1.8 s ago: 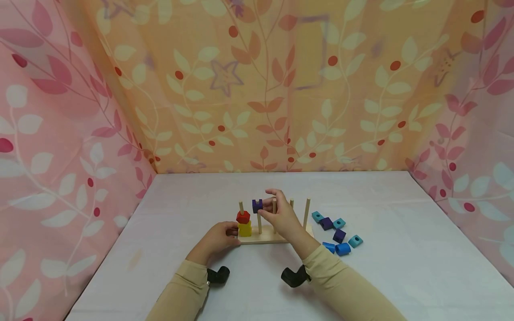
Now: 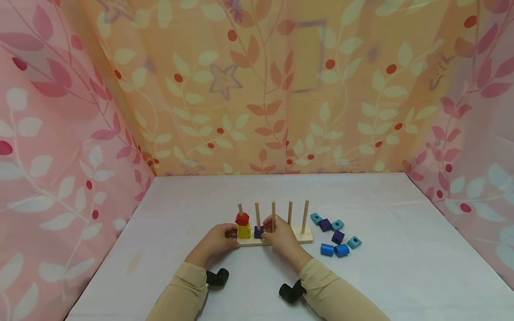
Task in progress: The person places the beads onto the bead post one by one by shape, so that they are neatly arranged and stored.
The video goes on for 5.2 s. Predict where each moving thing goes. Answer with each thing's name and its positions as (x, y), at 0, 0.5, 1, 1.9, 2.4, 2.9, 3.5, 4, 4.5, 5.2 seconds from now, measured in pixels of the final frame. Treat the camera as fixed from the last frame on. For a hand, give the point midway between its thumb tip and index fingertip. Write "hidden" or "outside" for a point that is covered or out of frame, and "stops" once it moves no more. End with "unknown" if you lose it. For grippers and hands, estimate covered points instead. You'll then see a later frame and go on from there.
purple square bead: (338, 237) (338, 237) (338, 237) (338, 237) (338, 237) (338, 236) (336, 223) (329, 199) (303, 187) (259, 195)
right hand: (262, 232) (263, 229) (275, 229) (326, 228) (338, 233) (336, 237) (335, 223) (328, 201) (303, 189) (258, 196)

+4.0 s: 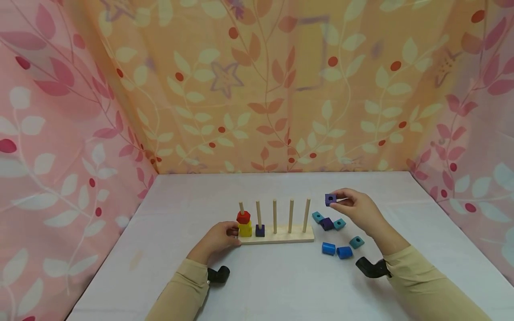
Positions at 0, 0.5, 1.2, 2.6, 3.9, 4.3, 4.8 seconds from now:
purple square bead: (330, 199) (304, 186) (260, 194) (257, 207) (260, 225) stops
right hand: (330, 200) (304, 188) (259, 195) (259, 206) (262, 227) (268, 222) (290, 220)

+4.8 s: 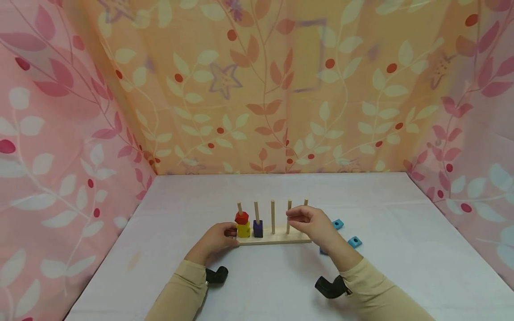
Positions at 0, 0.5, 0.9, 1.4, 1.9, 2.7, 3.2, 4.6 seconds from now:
purple square bead: (325, 224) (325, 224) (325, 224) (325, 225) (325, 224) (323, 214) (321, 205) (296, 183)
blue cylinder bead: (341, 253) (341, 253) (341, 253) (341, 253) (344, 258) (357, 280) stops
right hand: (288, 220) (315, 211) (318, 215) (321, 223) (326, 227) (323, 217) (320, 205) (297, 184)

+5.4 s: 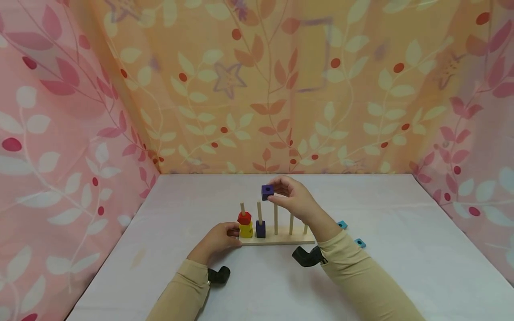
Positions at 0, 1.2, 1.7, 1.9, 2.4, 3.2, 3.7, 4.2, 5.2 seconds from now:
purple square bead: (267, 192) (259, 207) (260, 218) stops
right hand: (266, 193) (261, 200) (260, 216) (260, 219) (261, 219) (285, 222) (318, 236) (344, 261) (353, 283)

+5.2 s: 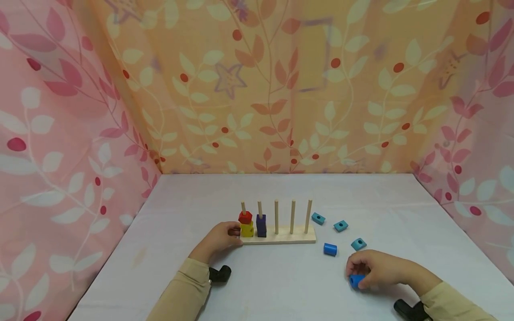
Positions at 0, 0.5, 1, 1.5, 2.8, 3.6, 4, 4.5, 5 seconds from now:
blue cylinder bead: (357, 281) (335, 242) (305, 206) (282, 196) (277, 211) (277, 225) (277, 227) stops
right hand: (353, 282) (331, 244) (302, 207) (280, 196) (279, 205) (277, 225) (279, 228) (280, 226) (295, 223)

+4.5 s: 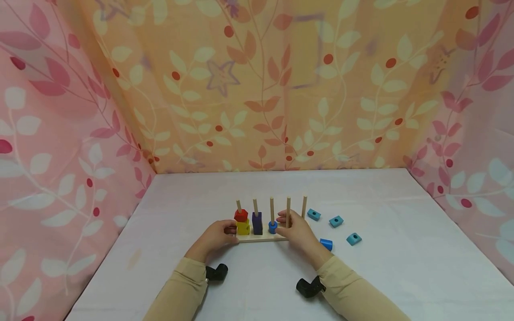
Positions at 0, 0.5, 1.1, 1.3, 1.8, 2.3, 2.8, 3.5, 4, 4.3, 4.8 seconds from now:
blue cylinder bead: (327, 244) (327, 244) (327, 244) (325, 245) (324, 247) (327, 225) (323, 207) (288, 191) (273, 192) (272, 192) (272, 199)
right hand: (276, 223) (290, 220) (317, 237) (320, 242) (323, 249) (324, 229) (321, 209) (286, 193) (270, 192) (269, 193) (272, 197)

